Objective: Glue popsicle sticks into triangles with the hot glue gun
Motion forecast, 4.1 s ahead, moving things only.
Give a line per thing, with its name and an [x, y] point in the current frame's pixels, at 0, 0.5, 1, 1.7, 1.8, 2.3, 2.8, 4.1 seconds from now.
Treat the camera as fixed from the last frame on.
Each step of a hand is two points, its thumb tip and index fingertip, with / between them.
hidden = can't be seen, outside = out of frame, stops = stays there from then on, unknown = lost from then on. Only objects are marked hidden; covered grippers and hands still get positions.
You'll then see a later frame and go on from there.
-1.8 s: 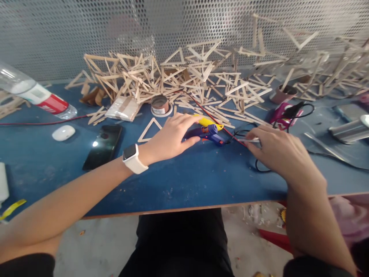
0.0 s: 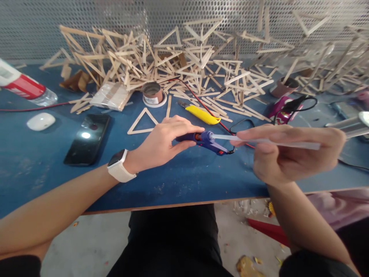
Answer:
blue hot glue gun: [202, 138] [204, 140] [206, 142] [206, 140] [207, 137] [217, 128] [201, 128] hidden
translucent glue stick: [265, 142] [265, 135] [267, 134] [263, 134] [261, 123] [274, 113] [247, 112] [231, 103]
left hand: [196, 144]/[204, 132] [198, 146]/[204, 130] [200, 149]/[206, 131] [197, 145]/[206, 126] [195, 139]/[202, 120] [154, 125]/[159, 118] [187, 134]/[190, 128] [192, 141]/[194, 121]
right hand: [254, 146]/[279, 138] [242, 131]/[248, 129] [241, 129]/[243, 130] [203, 150]/[204, 135] [204, 145]/[207, 136] [215, 133]/[219, 126] [199, 136]/[204, 128] [210, 108]/[216, 106]

